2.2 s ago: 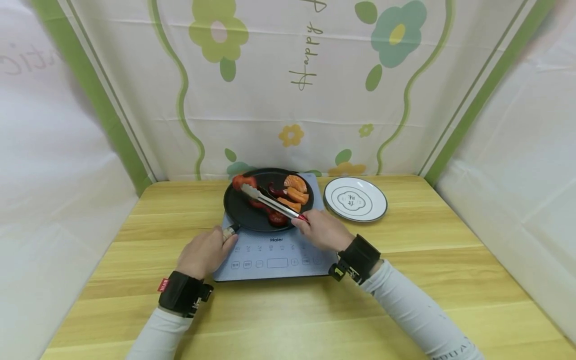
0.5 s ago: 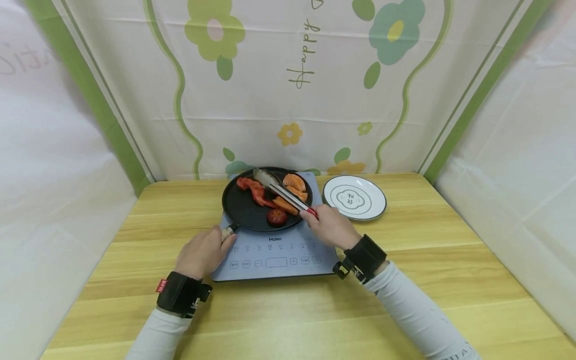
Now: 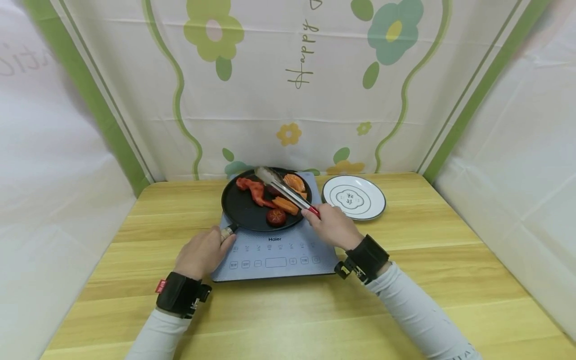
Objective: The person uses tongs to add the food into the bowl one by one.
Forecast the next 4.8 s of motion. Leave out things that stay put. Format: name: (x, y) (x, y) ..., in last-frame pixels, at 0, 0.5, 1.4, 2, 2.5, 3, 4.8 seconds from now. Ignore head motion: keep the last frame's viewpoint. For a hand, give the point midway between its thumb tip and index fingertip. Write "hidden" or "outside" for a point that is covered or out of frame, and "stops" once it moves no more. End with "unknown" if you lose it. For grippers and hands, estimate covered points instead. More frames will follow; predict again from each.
metal tongs with red handles: (287, 191) (291, 189) (303, 190) (308, 188) (311, 184) (314, 182) (334, 183)
right hand: (311, 221) (314, 220) (325, 221) (330, 219) (332, 215) (335, 213) (352, 211)

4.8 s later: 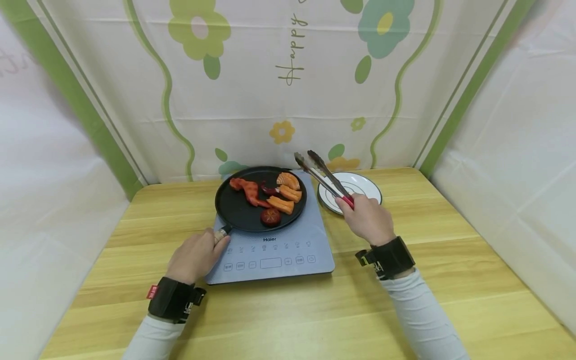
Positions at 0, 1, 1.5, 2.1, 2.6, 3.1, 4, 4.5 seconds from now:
metal tongs with red handles: (328, 181) (336, 180) (342, 178) (349, 180) (353, 182) (355, 183) (355, 187) (355, 190)
right hand: (347, 208) (354, 207) (360, 206) (365, 205) (369, 207) (371, 207) (372, 211) (371, 212)

